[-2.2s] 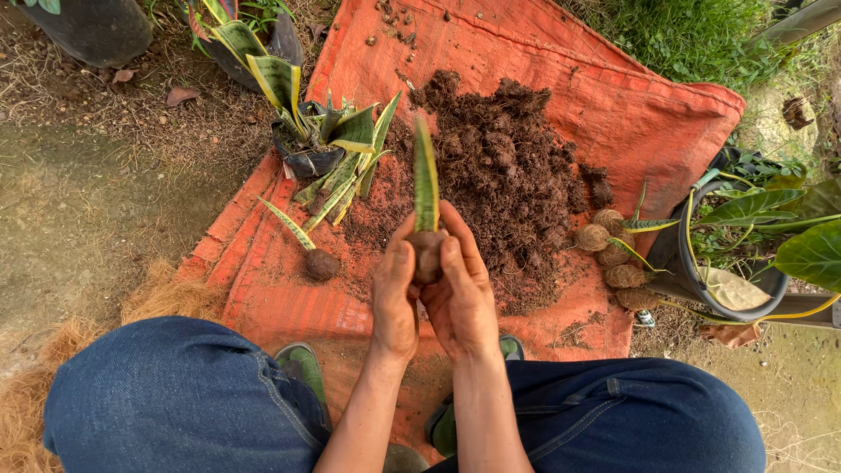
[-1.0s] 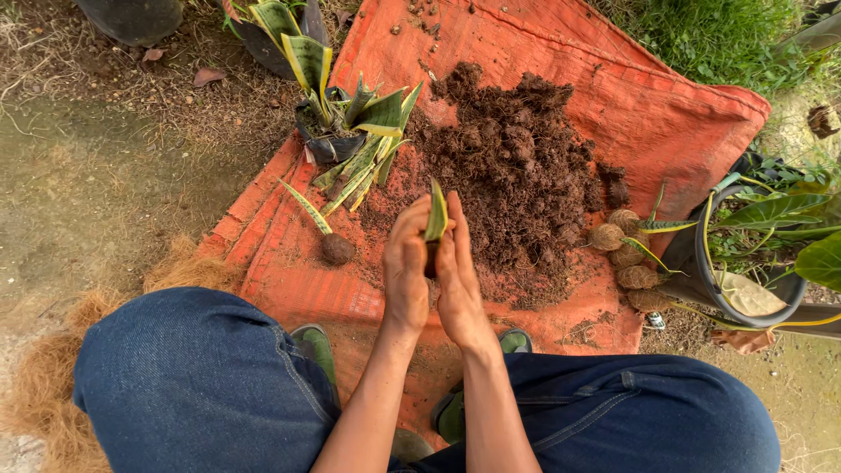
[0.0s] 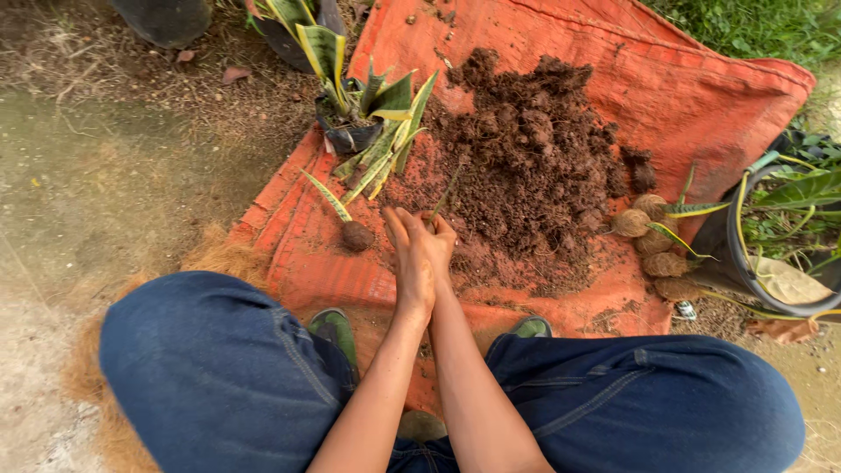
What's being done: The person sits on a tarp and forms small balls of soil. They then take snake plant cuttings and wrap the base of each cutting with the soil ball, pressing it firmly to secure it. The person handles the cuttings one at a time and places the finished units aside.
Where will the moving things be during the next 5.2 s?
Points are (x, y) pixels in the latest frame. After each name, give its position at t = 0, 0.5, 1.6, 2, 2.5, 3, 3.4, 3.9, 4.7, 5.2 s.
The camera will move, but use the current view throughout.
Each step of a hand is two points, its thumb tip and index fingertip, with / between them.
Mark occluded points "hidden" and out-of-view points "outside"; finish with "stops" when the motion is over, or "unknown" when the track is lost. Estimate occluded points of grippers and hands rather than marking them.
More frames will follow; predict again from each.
snake plant cutting with soil ball: (431, 218) (375, 214) (369, 226) stops
bundle of tan coconut fiber: (99, 355) (99, 355) (99, 355) (129, 398) (139, 350) (126, 269) (134, 253) (153, 239) (128, 255) (131, 262)
left hand: (405, 225)/(387, 210) (376, 215)/(365, 209) outside (169, 440)/(86, 422) (157, 370)/(111, 348) (125, 279)/(64, 267) (101, 275)/(22, 265) (181, 278)/(106, 279) (164, 278)/(71, 301) (116, 289)/(49, 259)
right hand: (407, 211)/(410, 218) (364, 210)/(374, 190) outside (159, 432)/(119, 367) (165, 365)/(132, 331) (153, 326)/(205, 231) (231, 270)/(250, 228) (205, 261)/(233, 232) (180, 209)/(180, 171) (177, 252)/(161, 214)

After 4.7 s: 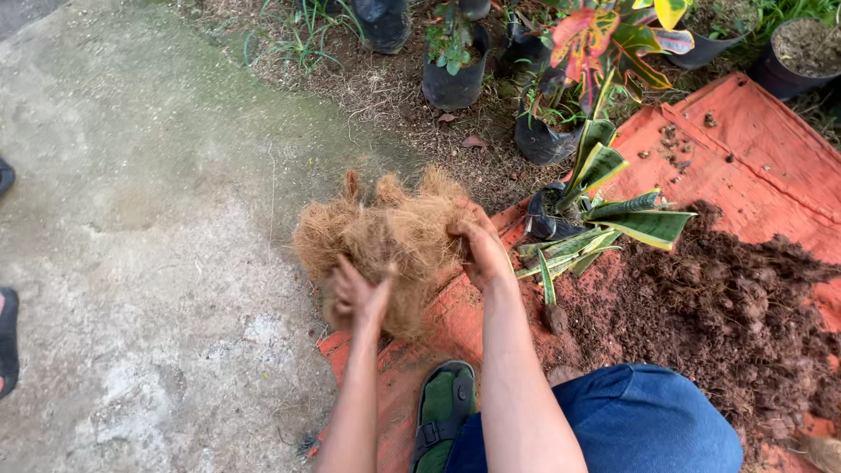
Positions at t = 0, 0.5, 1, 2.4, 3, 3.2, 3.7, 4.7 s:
left hand: (398, 271)/(337, 256) (398, 265)/(369, 226) (363, 252)/(346, 240) (386, 237)/(369, 218) (373, 257)/(361, 243) (382, 251)/(375, 242) (394, 268)/(372, 242) (343, 271)/(343, 258)
right hand: (452, 230)/(460, 204) (426, 258)/(428, 226) (417, 254)/(441, 241) (456, 249)/(451, 235) (424, 267)/(428, 262) (433, 246)/(434, 239) (422, 259)/(421, 237) (398, 294)/(399, 267)

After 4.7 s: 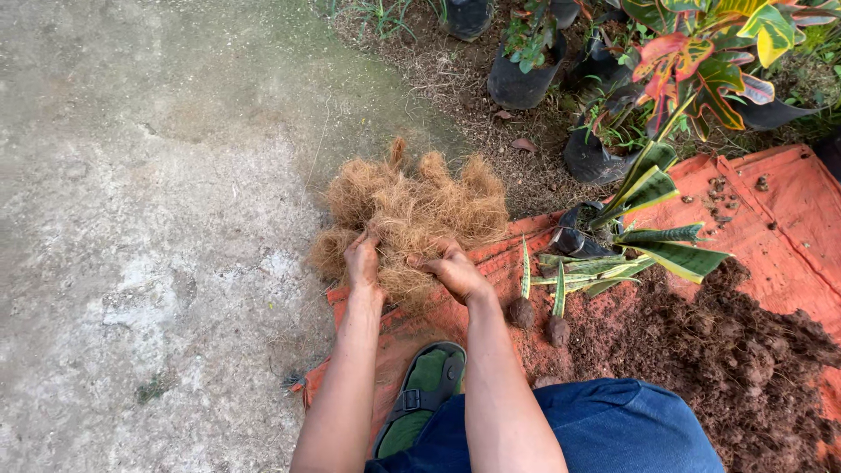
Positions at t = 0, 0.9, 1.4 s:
left hand: (375, 231)/(377, 220) (348, 264)/(356, 251) (371, 261)/(349, 255)
right hand: (422, 267)/(428, 242) (402, 257)/(403, 243) (387, 282)/(412, 249)

